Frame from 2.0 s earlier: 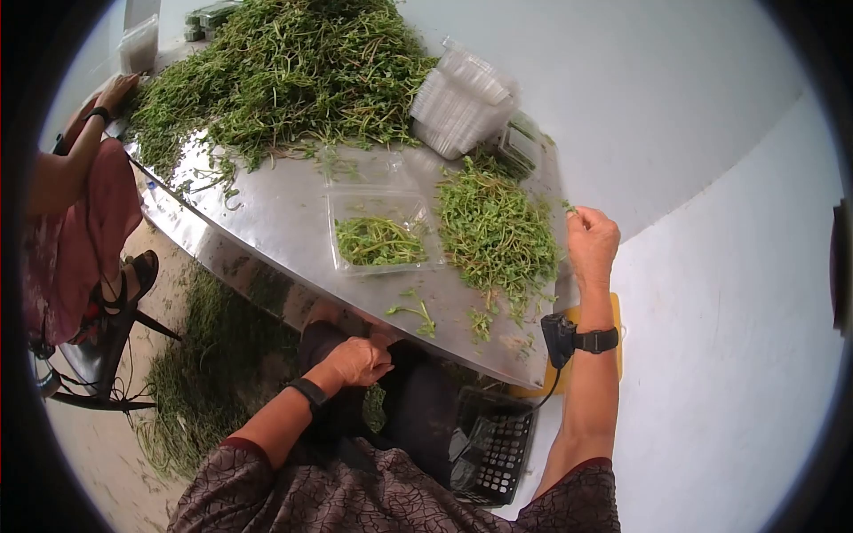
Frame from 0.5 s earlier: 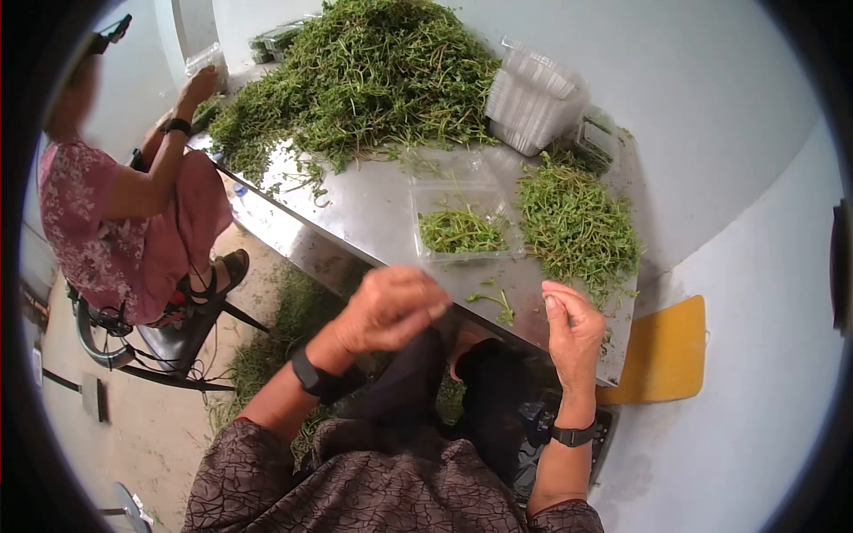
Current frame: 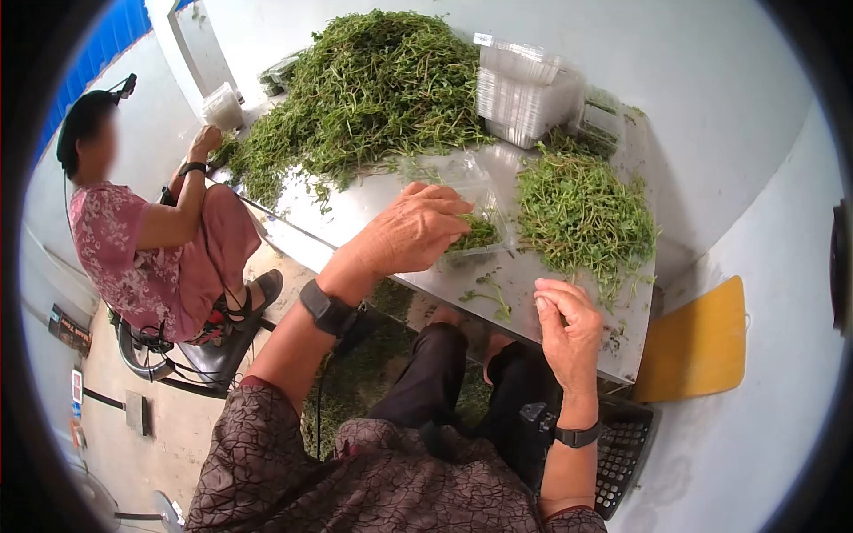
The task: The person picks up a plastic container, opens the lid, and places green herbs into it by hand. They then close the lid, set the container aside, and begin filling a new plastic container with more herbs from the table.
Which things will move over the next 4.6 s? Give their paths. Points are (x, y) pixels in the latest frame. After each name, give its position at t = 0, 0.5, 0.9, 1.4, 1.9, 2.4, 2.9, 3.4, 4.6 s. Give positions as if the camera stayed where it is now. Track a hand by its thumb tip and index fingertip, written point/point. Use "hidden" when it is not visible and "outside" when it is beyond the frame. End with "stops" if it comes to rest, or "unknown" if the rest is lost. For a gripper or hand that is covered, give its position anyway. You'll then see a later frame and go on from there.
left hand: (452, 237)/(465, 229) (458, 234)/(469, 223) (462, 218)/(469, 201) (449, 217)/(459, 203) (473, 229)/(476, 214) (394, 208)/(399, 191) (385, 209)/(391, 196) (387, 209)/(388, 205) (385, 209)/(388, 207)
right hand: (544, 299)/(541, 292) (540, 305)/(539, 297) (540, 304)/(538, 297) (539, 304)/(535, 297) (539, 302)/(535, 296) (537, 302)/(534, 297) (537, 302)/(533, 295) (598, 210)/(598, 195) (632, 197)/(627, 189)

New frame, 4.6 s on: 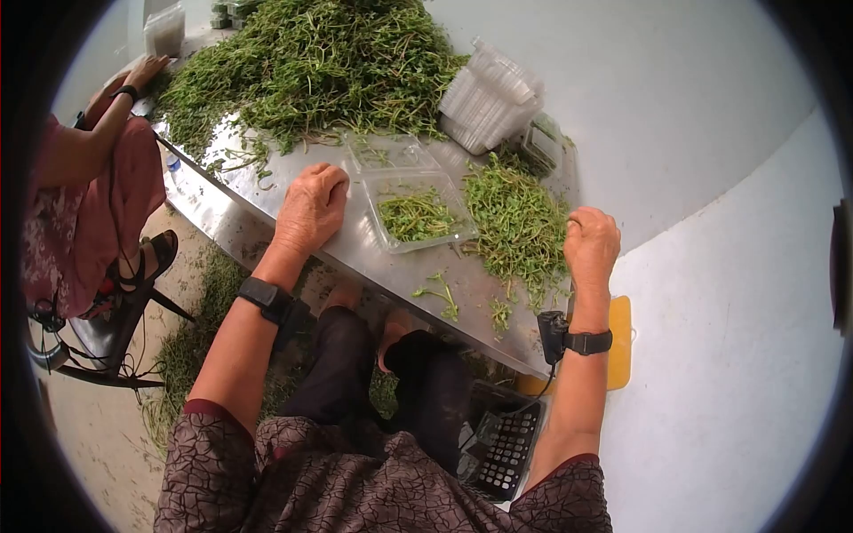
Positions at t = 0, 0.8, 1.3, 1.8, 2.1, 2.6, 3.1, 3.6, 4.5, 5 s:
thin green herb sprig: hidden hidden hidden (455, 208) (457, 205) (430, 201) (409, 208) (405, 216) hidden hidden
right hand: (574, 226)/(571, 218) (460, 198)/(458, 179) (516, 231)/(513, 219) (477, 212)/(476, 203) (479, 211)/(479, 207) (462, 198)/(459, 192) (433, 206)/(431, 204) (426, 223)/(425, 215) (563, 252)/(567, 242) (565, 251)/(563, 247)

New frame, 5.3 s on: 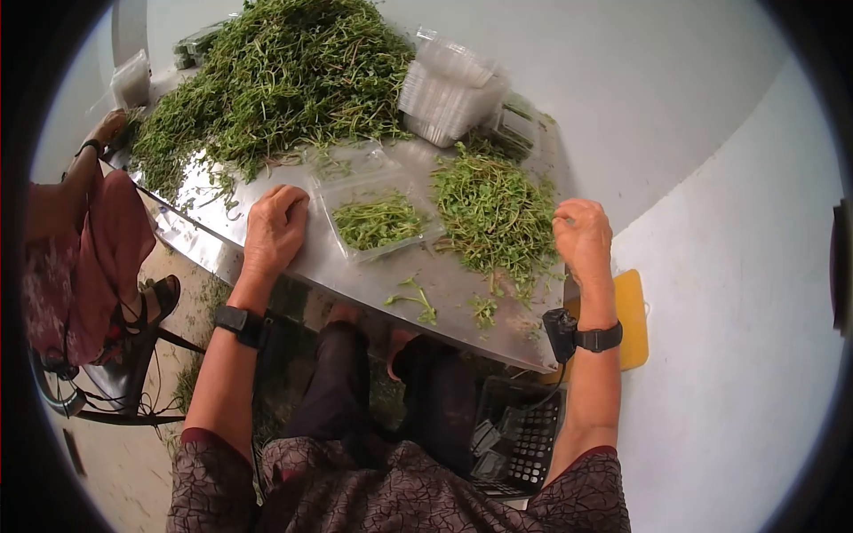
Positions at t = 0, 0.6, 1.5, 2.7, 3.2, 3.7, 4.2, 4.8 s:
herb sprig with reddish stem: (546, 219) (473, 168) (372, 205) hidden hidden hidden hidden hidden
left hand: (300, 204)/(301, 200) (299, 201)/(301, 196) (297, 204)/(301, 197) (302, 197)/(303, 198) (365, 189)/(368, 180) (418, 227)/(411, 207) (376, 240)/(386, 205) (330, 211)/(331, 191)
right hand: (561, 221)/(556, 218) (501, 169)/(499, 160) (395, 210)/(387, 200) (283, 340)/(287, 310) (461, 310)/(463, 305) (461, 320)/(463, 314) stops

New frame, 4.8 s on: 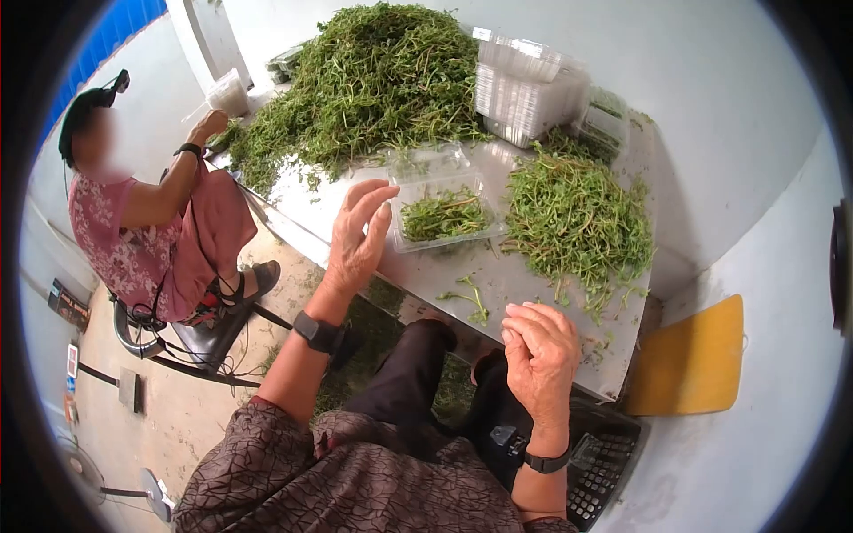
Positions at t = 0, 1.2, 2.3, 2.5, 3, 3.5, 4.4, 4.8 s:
herb sprig with reddish stem: hidden (542, 256) (441, 213) (444, 213) (404, 221) (411, 221) (408, 223) hidden
thin green herb sprig: hidden hidden hidden hidden hidden hidden (557, 206) (477, 182)
left hand: (388, 210)/(393, 192) (387, 214)/(387, 219) (383, 214)/(393, 213) (381, 213)/(392, 211) (379, 209)/(393, 210) (384, 212)/(394, 213) (382, 210)/(393, 211) (367, 205)/(386, 196)
right hand: (511, 330)/(511, 323) (551, 259)/(540, 245) (423, 200)/(424, 196) (451, 205)/(449, 203) (393, 248)/(395, 222) (409, 235)/(411, 214) (567, 218)/(564, 212) (493, 181)/(491, 171)

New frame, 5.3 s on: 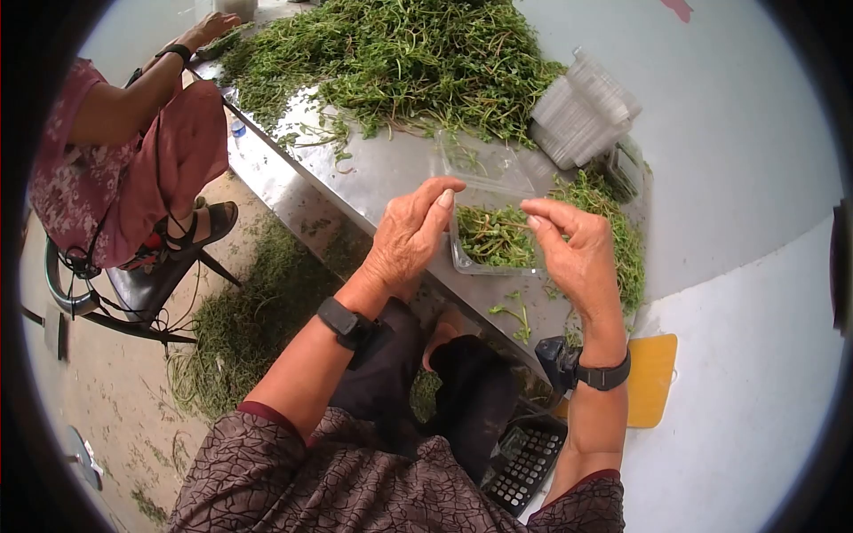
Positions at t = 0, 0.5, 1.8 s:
thin green herb sprig: (508, 221) (465, 239) hidden
right hand: (534, 222)/(530, 209) (478, 256)/(478, 245) (634, 281)/(631, 278)

